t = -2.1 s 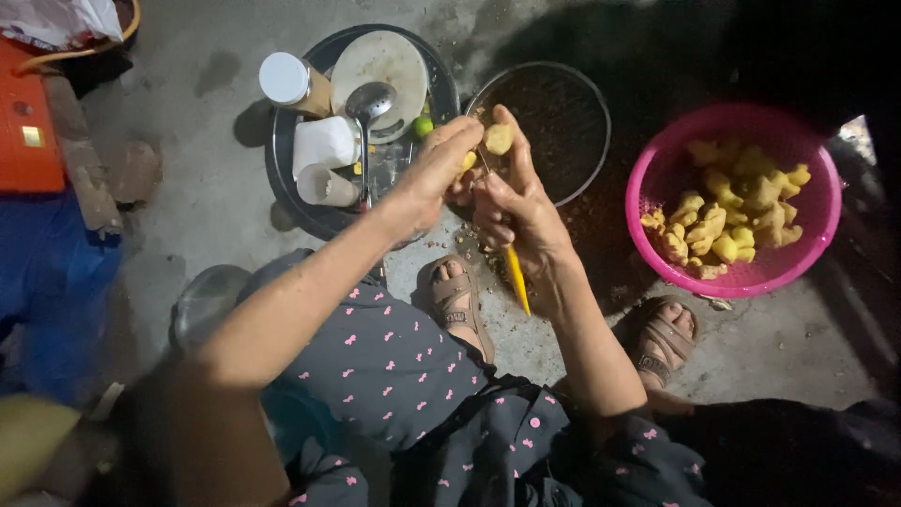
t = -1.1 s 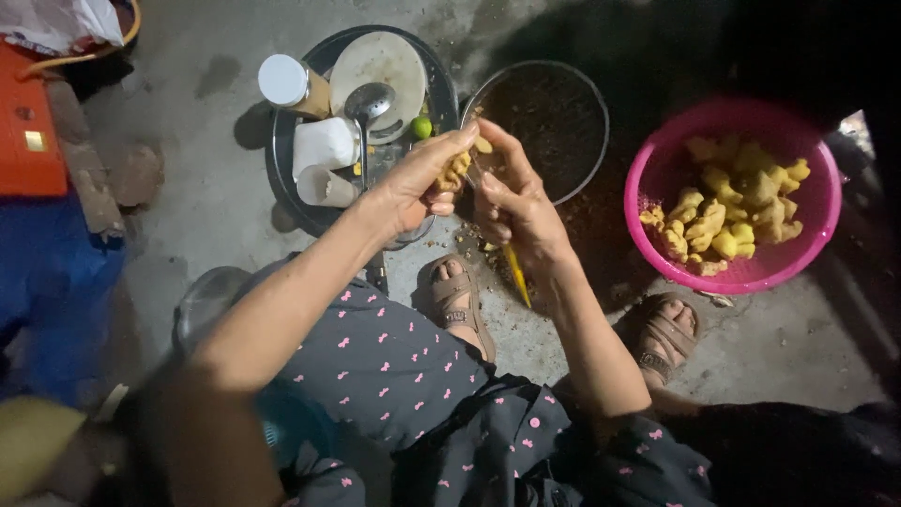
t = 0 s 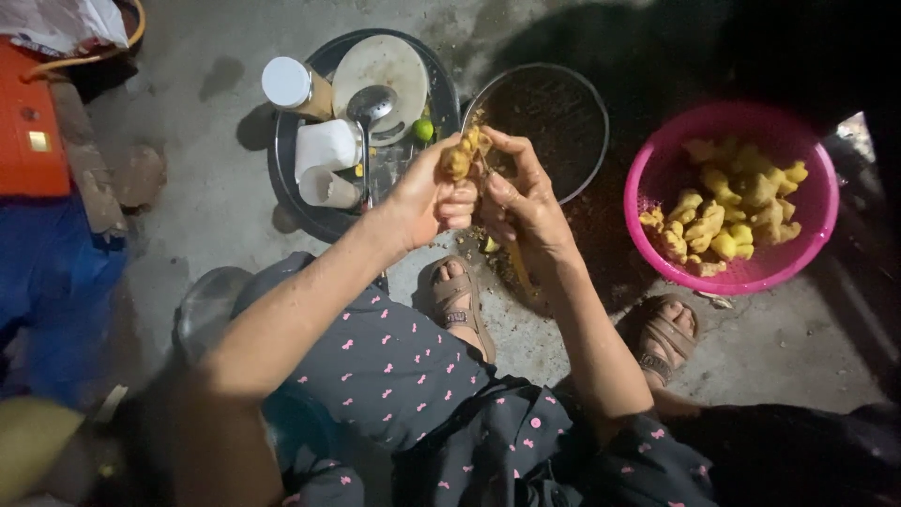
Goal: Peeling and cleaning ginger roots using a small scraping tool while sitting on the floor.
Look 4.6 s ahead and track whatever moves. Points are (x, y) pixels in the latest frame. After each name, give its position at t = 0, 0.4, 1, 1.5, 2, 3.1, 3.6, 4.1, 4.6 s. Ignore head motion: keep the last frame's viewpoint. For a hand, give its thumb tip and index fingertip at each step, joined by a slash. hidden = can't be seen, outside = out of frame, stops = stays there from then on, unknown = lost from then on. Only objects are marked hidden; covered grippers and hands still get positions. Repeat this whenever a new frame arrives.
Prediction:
knobby ginger root: (463, 154) (460, 156) (456, 161) (464, 154) (493, 119) (487, 121) (485, 125) (491, 131) (492, 129)
small yellow-handled knife: (510, 239) (520, 242) (526, 239) (507, 245) (511, 245) (521, 245) (529, 239) (515, 247) (507, 248)
left hand: (455, 126)/(466, 169) (462, 131)/(465, 157) (458, 136)/(451, 167) (462, 128)/(469, 161) (472, 112)/(496, 111) (461, 98)/(490, 114) (463, 94)/(487, 104) (470, 101)/(501, 116) (473, 104)/(495, 112)
right hand: (489, 175)/(490, 127) (503, 166)/(494, 146) (501, 169)/(498, 151) (488, 175)/(489, 148) (502, 164)/(521, 110) (510, 179)/(508, 147) (526, 160)/(516, 146) (511, 167)/(504, 148) (498, 172)/(500, 146)

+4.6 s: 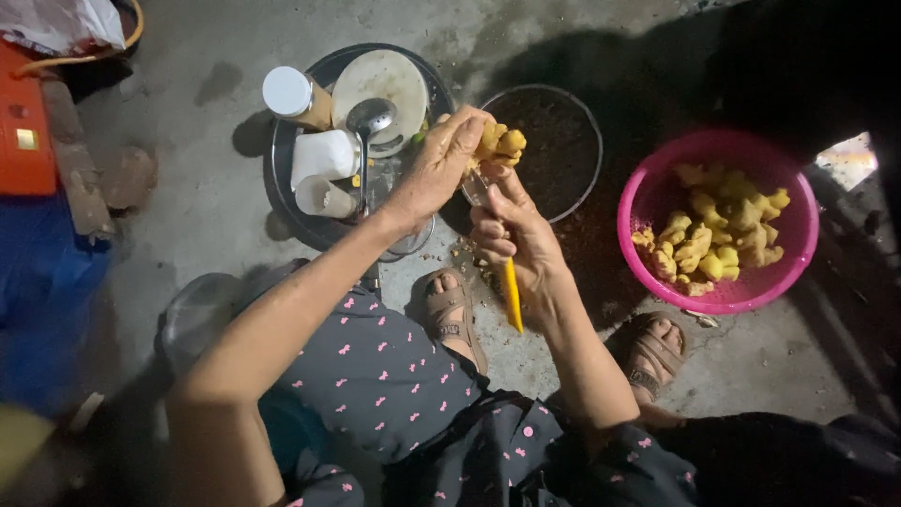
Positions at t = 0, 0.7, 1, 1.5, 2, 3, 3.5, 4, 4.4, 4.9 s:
knobby ginger root: (494, 144) (480, 157) (443, 129) (465, 146) (481, 160) (475, 154) (484, 144) (470, 144) (478, 150) (481, 156)
left hand: (478, 119)/(497, 128) (473, 106)/(498, 128) (418, 82)/(454, 127) (452, 94)/(470, 140) (477, 114)/(487, 128) (467, 137)/(487, 142) (508, 152)/(514, 124) (457, 110)/(503, 122) (458, 111)/(503, 129) (472, 117)/(495, 152)
right hand: (497, 185)/(500, 160) (502, 185)/(494, 160) (513, 179)/(487, 152) (488, 206)/(487, 146) (485, 201)/(498, 151) (480, 207)/(492, 154) (485, 194)/(499, 148) (497, 188)/(496, 139) (505, 188)/(504, 149) (472, 210)/(481, 173)

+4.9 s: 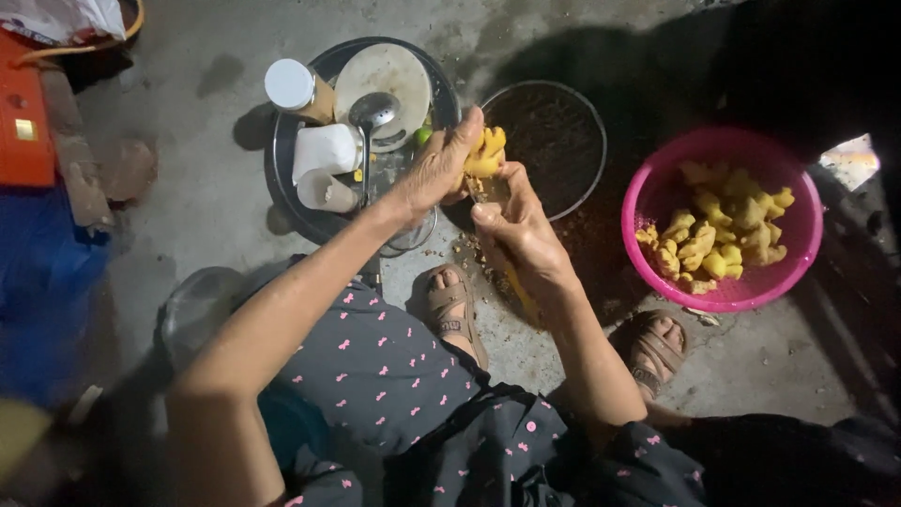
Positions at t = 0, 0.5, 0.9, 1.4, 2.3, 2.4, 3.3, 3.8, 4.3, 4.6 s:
knobby ginger root: (484, 152) (486, 150) (480, 147) (481, 149) (483, 151) (482, 150) (474, 150) (463, 153) stops
left hand: (476, 113)/(498, 148) (477, 109)/(502, 141) (468, 114)/(497, 146) (464, 110)/(492, 146) (469, 111)/(495, 150) (468, 106)/(494, 144) (457, 113)/(483, 145) (437, 110)/(467, 140) (461, 117)/(476, 125) (457, 113)/(464, 127)
right hand: (475, 207)/(484, 169) (478, 203)/(486, 163) (493, 194)/(494, 161) (499, 196)/(497, 159) (490, 199)/(496, 165) (495, 197)/(497, 167) (478, 197)/(479, 178) (479, 201)/(481, 155) (492, 191)/(492, 149) (513, 185)/(500, 150)

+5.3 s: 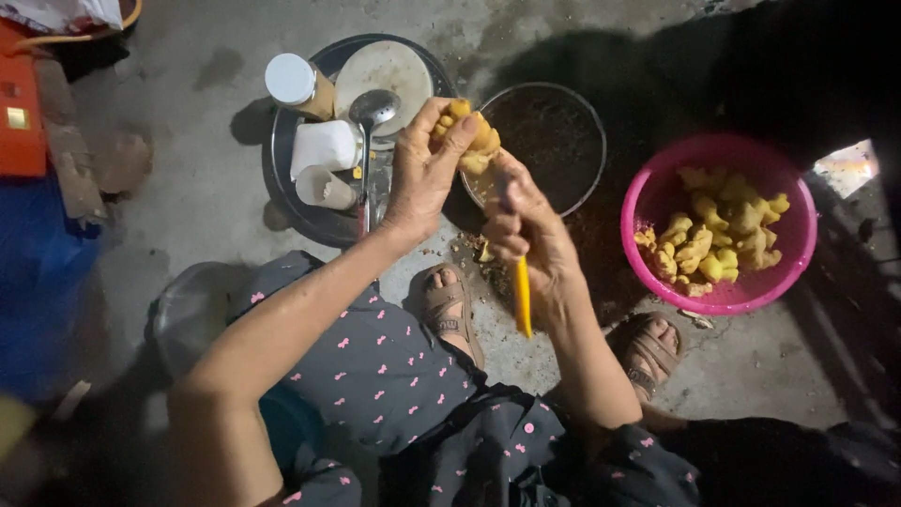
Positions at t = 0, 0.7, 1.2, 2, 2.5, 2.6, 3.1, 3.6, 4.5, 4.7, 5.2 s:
small yellow-handled knife: (518, 256) (506, 260) (524, 259) (504, 252) (497, 256) (498, 255) (497, 254) (497, 253) (496, 253) (497, 253) (514, 243)
right hand: (514, 181)/(503, 155) (502, 187)/(504, 152) (522, 181)/(511, 159) (499, 193)/(498, 158) (487, 195)/(498, 169) (491, 191)/(502, 165) (488, 190)/(498, 163) (487, 189)/(498, 165) (486, 194)/(496, 164) (486, 191)/(498, 164) (524, 179)/(522, 152)

